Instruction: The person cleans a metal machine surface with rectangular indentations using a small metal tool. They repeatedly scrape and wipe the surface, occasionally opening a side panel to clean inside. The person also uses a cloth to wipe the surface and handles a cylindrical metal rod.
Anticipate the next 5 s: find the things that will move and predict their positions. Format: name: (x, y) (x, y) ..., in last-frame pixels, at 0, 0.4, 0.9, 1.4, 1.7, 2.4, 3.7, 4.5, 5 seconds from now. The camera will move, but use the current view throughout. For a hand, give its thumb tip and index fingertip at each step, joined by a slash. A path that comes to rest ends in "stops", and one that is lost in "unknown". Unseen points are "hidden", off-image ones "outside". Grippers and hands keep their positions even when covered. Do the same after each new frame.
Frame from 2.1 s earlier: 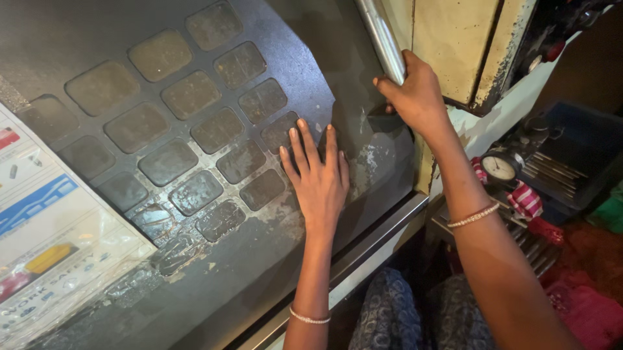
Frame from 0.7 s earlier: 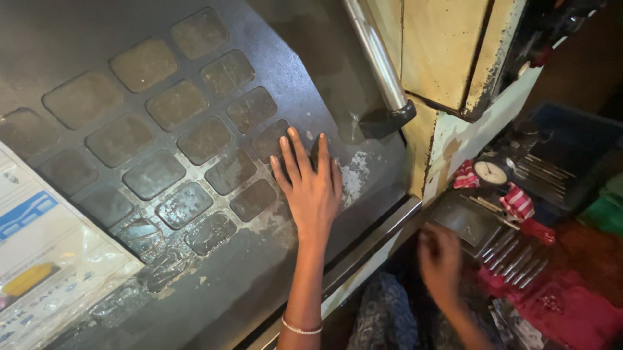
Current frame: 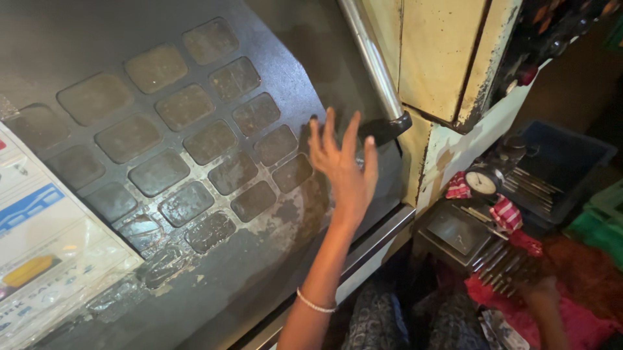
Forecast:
long steel rod: hidden (518, 278) (517, 243) (517, 196) (445, 122) (302, 104) (322, 103) (338, 105) (337, 121)
left hand: (369, 141)/(357, 116) (387, 70)/(356, 56) (406, 73)/(393, 83) (414, 80)/(395, 82) (412, 92)/(390, 83) (298, 120)/(297, 111) (307, 121)/(294, 81) (311, 125)/(296, 86) (311, 125)/(294, 86)
right hand: (503, 269)/(520, 264) (520, 259)/(526, 263) (532, 238)/(525, 244) (500, 182)/(497, 172) (420, 110)/(422, 105) (284, 100)/(286, 94) (308, 95)/(307, 86) (329, 90)/(323, 96) (323, 107)/(324, 112)

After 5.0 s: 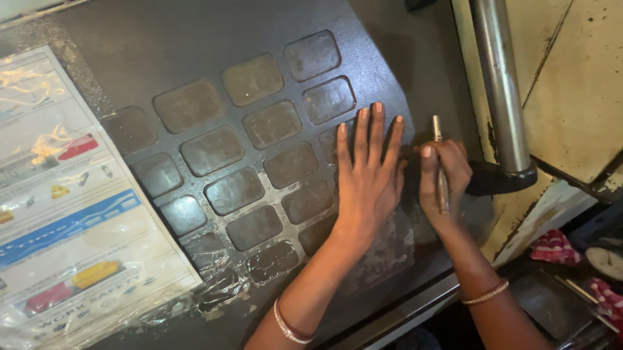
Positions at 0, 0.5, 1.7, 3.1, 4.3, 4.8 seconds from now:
gray sliding machine door with handle: (235, 191) (235, 191) (235, 191) (235, 191) (256, 181) (163, 205)
long steel rod: (440, 164) (440, 166) (527, 152) (532, 152) (543, 148) (462, 181)
left hand: (403, 162)/(396, 117) (402, 162)/(398, 118) (406, 163)/(404, 118) (408, 165)/(406, 121) (422, 167)/(419, 126) (441, 84)/(412, 80)
right hand: (427, 146)/(424, 150) (426, 148)/(422, 153) (508, 125)/(545, 91) (513, 123)/(500, 117) (525, 118)/(512, 122) (455, 159)/(487, 142)

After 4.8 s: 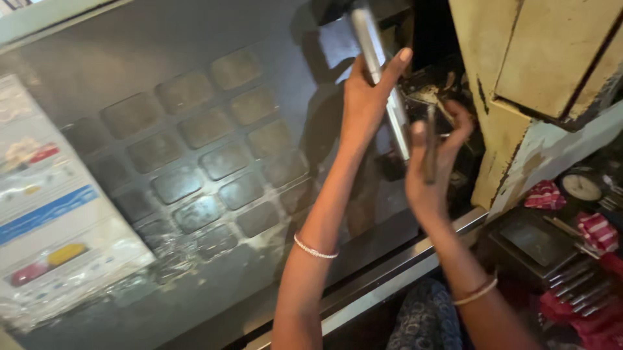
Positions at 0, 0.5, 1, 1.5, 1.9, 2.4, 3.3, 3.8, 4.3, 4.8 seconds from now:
gray sliding machine door with handle: (177, 182) (127, 176) (116, 179) (104, 214) (96, 233) (102, 233) (113, 232) (112, 232) (64, 243) (72, 233)
long steel rod: (430, 141) (426, 143) (382, 143) (344, 138) (343, 132) (342, 134) (339, 138) (340, 132) (334, 136) (420, 167)
short steel pin: hidden hidden (404, 52) hidden hidden hidden (373, 76) (378, 70) (378, 82) (557, 52)
left hand: (405, 54)/(386, 54) (355, 59)/(346, 61) (369, 65)/(350, 58) (386, 77)/(364, 76) (379, 86)/(359, 84) (385, 85)/(364, 86) (368, 89)/(344, 84) (365, 95)/(343, 91) (396, 80)/(367, 71) (395, 75)/(373, 77)
right hand: (419, 121)/(452, 104) (437, 120)/(399, 124) (373, 119)/(363, 129) (346, 112)/(334, 119) (348, 104)/(334, 118) (319, 124)/(314, 144) (323, 133)/(322, 131) (325, 130)/(325, 128) (321, 136)/(322, 132) (402, 150)/(401, 148)

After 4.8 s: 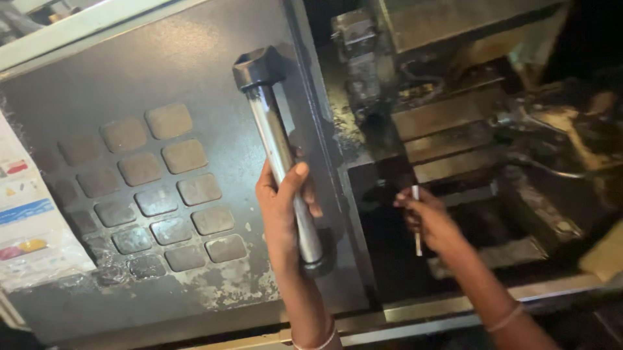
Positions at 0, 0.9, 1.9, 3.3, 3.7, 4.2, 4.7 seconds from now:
gray sliding machine door with handle: (115, 211) (178, 164) (195, 177) (201, 179) stops
long steel rod: (417, 221) hidden outside outside outside (536, 349) (543, 342)
left hand: (303, 165)/(301, 156) (385, 139)/(385, 132) (404, 159)/(400, 151) (418, 159)/(412, 149) (411, 160)/(406, 151) (402, 167)/(399, 152) (404, 167)/(399, 153)
right hand: (402, 199)/(404, 196) outside outside outside outside (508, 348)/outside (518, 342)/(533, 345)

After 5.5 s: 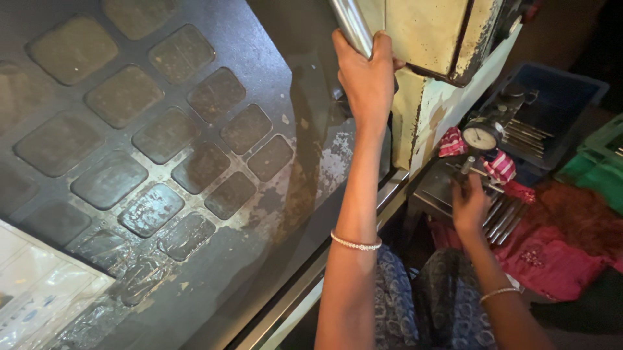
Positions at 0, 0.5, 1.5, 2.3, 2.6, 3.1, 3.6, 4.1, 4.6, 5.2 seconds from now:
long steel rod: (467, 167) (467, 168) (468, 165) (469, 165) (484, 174) (472, 177) (473, 183) (420, 232) (449, 207) (446, 203)
metal gauge block with hole: hidden hidden hidden hidden hidden hidden hidden hidden (426, 226) (425, 208)
left hand: (381, 33)/(363, 34) (381, 33)/(362, 33) (382, 32)/(362, 29) (383, 33)/(366, 34) (382, 33)/(364, 33) (385, 31)/(367, 36) (387, 128)/(343, 118) (393, 212)/(407, 207) (402, 216)/(415, 210) (412, 215)/(416, 218)
right hand: (453, 180)/(461, 179) (454, 181)/(459, 176) (453, 179)/(461, 177) (456, 176)/(463, 175) (466, 184)/(465, 177) (469, 184)/(475, 170) (480, 194)/(482, 175) (427, 239)/(423, 223) (428, 215)/(428, 217) (435, 218)/(434, 213)

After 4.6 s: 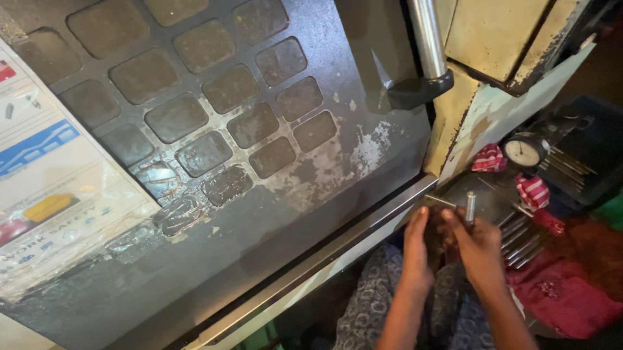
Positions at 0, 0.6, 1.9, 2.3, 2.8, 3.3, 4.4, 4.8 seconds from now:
long steel rod: (470, 212) (468, 208) (444, 227) (447, 233) (448, 231) (447, 240) (471, 197) (469, 187)
short steel pin: (440, 201) hidden hidden hidden hidden hidden (398, 199) (423, 244)
metal gauge block with hole: (443, 226) (446, 209) (438, 230) (441, 229) (444, 221) (434, 218) (437, 227) (448, 220)
left hand: (422, 211)/(435, 209) (432, 212)/(435, 216) (426, 222)/(436, 215) (428, 226)/(438, 217) (428, 220)/(436, 217) (414, 214)/(419, 212) (378, 205)/(386, 200) (423, 204)/(439, 212)
right hand: (448, 216)/(447, 218) (454, 220)/(453, 215) (457, 238)/(449, 238) (464, 239)/(455, 251) (444, 244)/(446, 235) (436, 245)/(443, 251) (447, 220)/(462, 190) (453, 206)/(463, 174)

